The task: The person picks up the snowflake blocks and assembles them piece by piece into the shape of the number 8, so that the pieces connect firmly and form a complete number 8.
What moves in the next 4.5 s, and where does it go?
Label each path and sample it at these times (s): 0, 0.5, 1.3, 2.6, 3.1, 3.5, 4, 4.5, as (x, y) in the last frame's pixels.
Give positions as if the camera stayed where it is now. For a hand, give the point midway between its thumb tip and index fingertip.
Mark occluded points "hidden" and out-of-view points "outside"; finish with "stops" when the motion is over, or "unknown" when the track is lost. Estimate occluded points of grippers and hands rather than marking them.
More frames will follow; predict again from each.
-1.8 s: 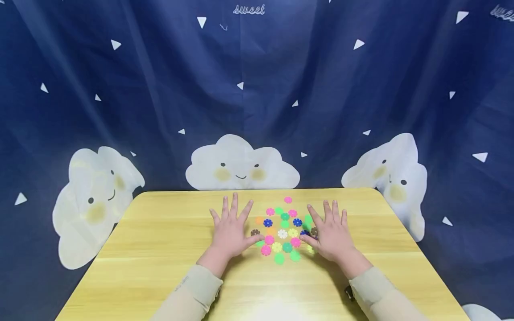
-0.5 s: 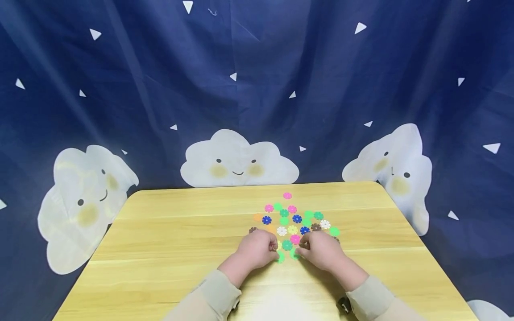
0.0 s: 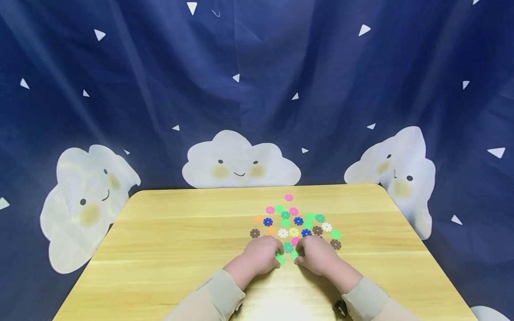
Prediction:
light green snowflake block: (280, 259) (278, 244) (278, 244) hidden hidden hidden hidden hidden
light green snowflake block: (295, 256) (289, 245) (284, 242) (272, 225) (271, 224) (273, 228) (276, 231) (277, 231)
teal snowflake block: (288, 247) (288, 247) (288, 247) (286, 246) (288, 238) (286, 229) stops
left hand: (280, 262) (277, 247) (276, 245) (268, 226) (267, 226) (270, 229) (272, 233) (271, 234)
right hand: (295, 261) (290, 248) (287, 245) (287, 251) (289, 241) (288, 232) stops

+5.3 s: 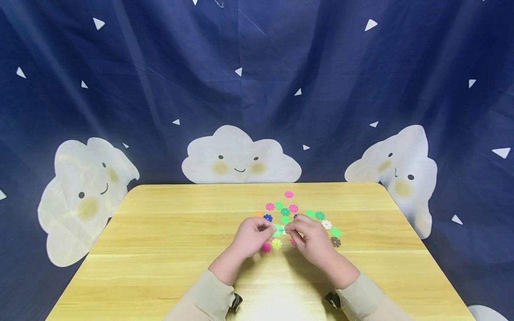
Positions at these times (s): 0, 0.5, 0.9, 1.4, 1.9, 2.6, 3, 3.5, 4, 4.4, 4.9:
light green snowflake block: hidden (267, 228) hidden hidden hidden hidden hidden hidden (267, 238) (259, 239) (264, 242)
light green snowflake block: (276, 230) (270, 224) (269, 224) (269, 227) (269, 229) hidden hidden hidden (263, 237) (261, 236) (266, 239)
teal snowflake block: (281, 229) (276, 220) (275, 220) (274, 226) (275, 228) (277, 231) (278, 232) (272, 230) (267, 229) (264, 229) (269, 233)
pink snowflake block: (292, 242) (292, 242) (293, 240) (292, 238) (287, 230) (285, 231) (285, 231) (280, 229) (271, 218) (270, 218) (274, 222)
yellow snowflake block: hidden hidden hidden hidden hidden hidden hidden (311, 245) (311, 245) (311, 245) (302, 234)
left hand: (274, 231) (268, 222) (268, 222) (268, 225) (268, 226) (272, 229) (273, 230) (277, 232) (267, 222) (266, 222) (272, 226)
right hand: (285, 232) (296, 238) (294, 246) (294, 242) (290, 232) (287, 232) (286, 232) (292, 227) (311, 244) (313, 250) (303, 236)

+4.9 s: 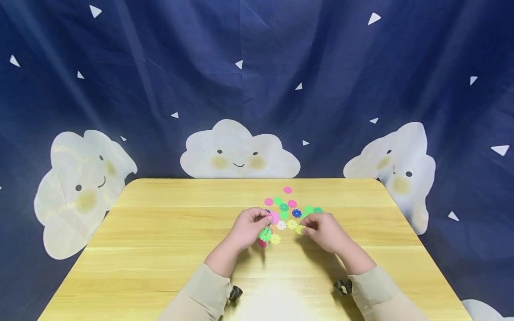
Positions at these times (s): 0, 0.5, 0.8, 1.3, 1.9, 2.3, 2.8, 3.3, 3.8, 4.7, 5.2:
light green snowflake block: (263, 237) (266, 241) (268, 244) (264, 246) (273, 251) (275, 246) (275, 248) (274, 244) (272, 245) hidden hidden
light green snowflake block: (265, 235) (269, 238) (270, 240) (267, 242) (271, 244) (271, 239) stops
teal snowflake block: (268, 228) (272, 232) (272, 234) (272, 236) (272, 238) hidden hidden hidden hidden hidden hidden
pink snowflake block: (274, 218) (277, 222) (279, 223) (278, 226) (278, 230) (273, 225) (273, 226) (275, 224) (274, 224) hidden hidden
yellow snowflake block: (300, 229) (290, 222) (287, 223) (284, 224) (286, 223) (279, 219) (279, 219) (283, 219) (282, 221) (284, 224) (284, 226)
purple snowflake block: hidden hidden hidden hidden hidden (315, 232) (315, 232) (315, 232) (318, 236) (295, 223) (293, 222)
right hand: (301, 231) (291, 222) (289, 224) (285, 227) (292, 222) (315, 228) (316, 236) (315, 235) (317, 239) (294, 224) (293, 224)

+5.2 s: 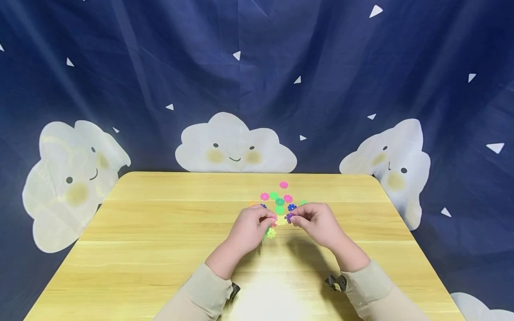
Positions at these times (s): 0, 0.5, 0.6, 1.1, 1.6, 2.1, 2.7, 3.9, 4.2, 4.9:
light green snowflake block: hidden hidden hidden (274, 250) (281, 248) (280, 249) (280, 257) (274, 264) (277, 268) (293, 253)
light green snowflake block: (268, 234) (265, 238) (265, 239) (268, 243) (274, 243) (272, 244) (272, 251) (267, 256) (270, 261) (285, 250)
teal snowflake block: hidden hidden hidden (266, 238) (269, 235) (268, 236) (269, 243) (266, 247) (268, 251) (278, 242)
yellow snowflake block: (280, 221) (280, 222) (280, 222) (274, 219) (268, 216) (268, 217) (270, 222) (272, 228) (272, 232) (272, 225)
purple snowflake block: (290, 218) (286, 219) (287, 219) (278, 214) (272, 207) (271, 208) (274, 213) (278, 220) (278, 222) (276, 218)
brown snowflake block: (328, 232) (328, 232) (328, 232) (328, 232) (326, 232) (326, 235) (299, 220) (287, 219) (287, 221) (280, 212)
left hand: (274, 220) (274, 223) (276, 223) (274, 215) (268, 210) (268, 211) (272, 214) (275, 221) (277, 223) (274, 216)
right hand: (289, 220) (287, 222) (286, 223) (307, 211) (329, 233) (325, 237) (300, 222) (288, 220) (287, 223) (327, 215)

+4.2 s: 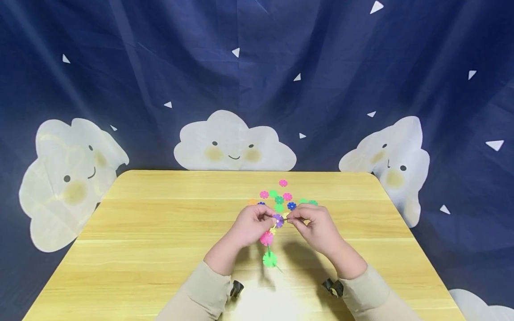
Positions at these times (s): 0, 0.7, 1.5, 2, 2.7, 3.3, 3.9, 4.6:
light green snowflake block: (277, 267) (292, 251) (287, 243) (278, 245) (276, 246) (272, 255) (280, 248) (302, 257)
light green snowflake block: (270, 259) (284, 248) (281, 239) (274, 240) (272, 241) (267, 249) (274, 245) (291, 257)
teal snowflake block: (268, 250) (278, 241) (275, 235) (269, 237) (267, 239) hidden hidden (283, 251)
pink snowflake block: (267, 238) (272, 232) (270, 227) (268, 229) hidden hidden hidden (274, 245)
brown snowflake block: (287, 219) (280, 210) (281, 210) (283, 213) (286, 218) (285, 221) hidden hidden
light green snowflake block: (327, 220) (327, 220) (324, 222) (303, 212) (295, 216) (292, 218) (291, 217) (278, 207)
left hand: (276, 221) (273, 215) (273, 213) (275, 215) (278, 219) (278, 222) (287, 220) (273, 213)
right hand: (286, 221) (327, 213) (324, 222) (307, 214) (296, 217) (294, 219) (297, 214) (319, 213)

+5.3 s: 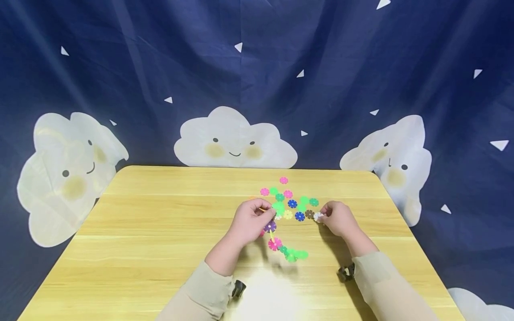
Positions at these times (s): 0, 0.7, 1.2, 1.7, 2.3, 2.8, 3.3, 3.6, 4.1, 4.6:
light green snowflake block: (303, 255) (301, 263) (299, 269) (298, 277) (315, 250) (315, 240) (303, 245) (300, 246) (297, 249) (289, 257)
light green snowflake block: (292, 255) (291, 263) (287, 267) (287, 276) (306, 252) (307, 244) (294, 245) (292, 245) (289, 250) (282, 256)
teal snowflake block: (284, 250) (283, 257) (279, 260) (279, 267) (296, 250) (297, 243) (286, 242) (285, 244) (282, 247) (275, 254)
pink snowflake block: (275, 244) (275, 249) (272, 251) (271, 257) (287, 248) (287, 240) (277, 240) (276, 239) (274, 243) (268, 247)
yellow snowflake block: (272, 235) (272, 240) (270, 241) (270, 246) (280, 241) (281, 236) (272, 235) (272, 235) (270, 238) (267, 241)
white snowflake block: (318, 217) (298, 209) (292, 211) (290, 215) (283, 211) (280, 206) (280, 210) (283, 213) (284, 215) (285, 218)
brown snowflake block: (309, 214) (309, 214) (309, 214) (309, 214) (309, 214) (310, 214) (309, 215) (299, 215) (294, 213) (292, 216)
right hand: (320, 218) (299, 211) (294, 214) (291, 218) (307, 205) (307, 217) (308, 217) (299, 215) (296, 213) (292, 217)

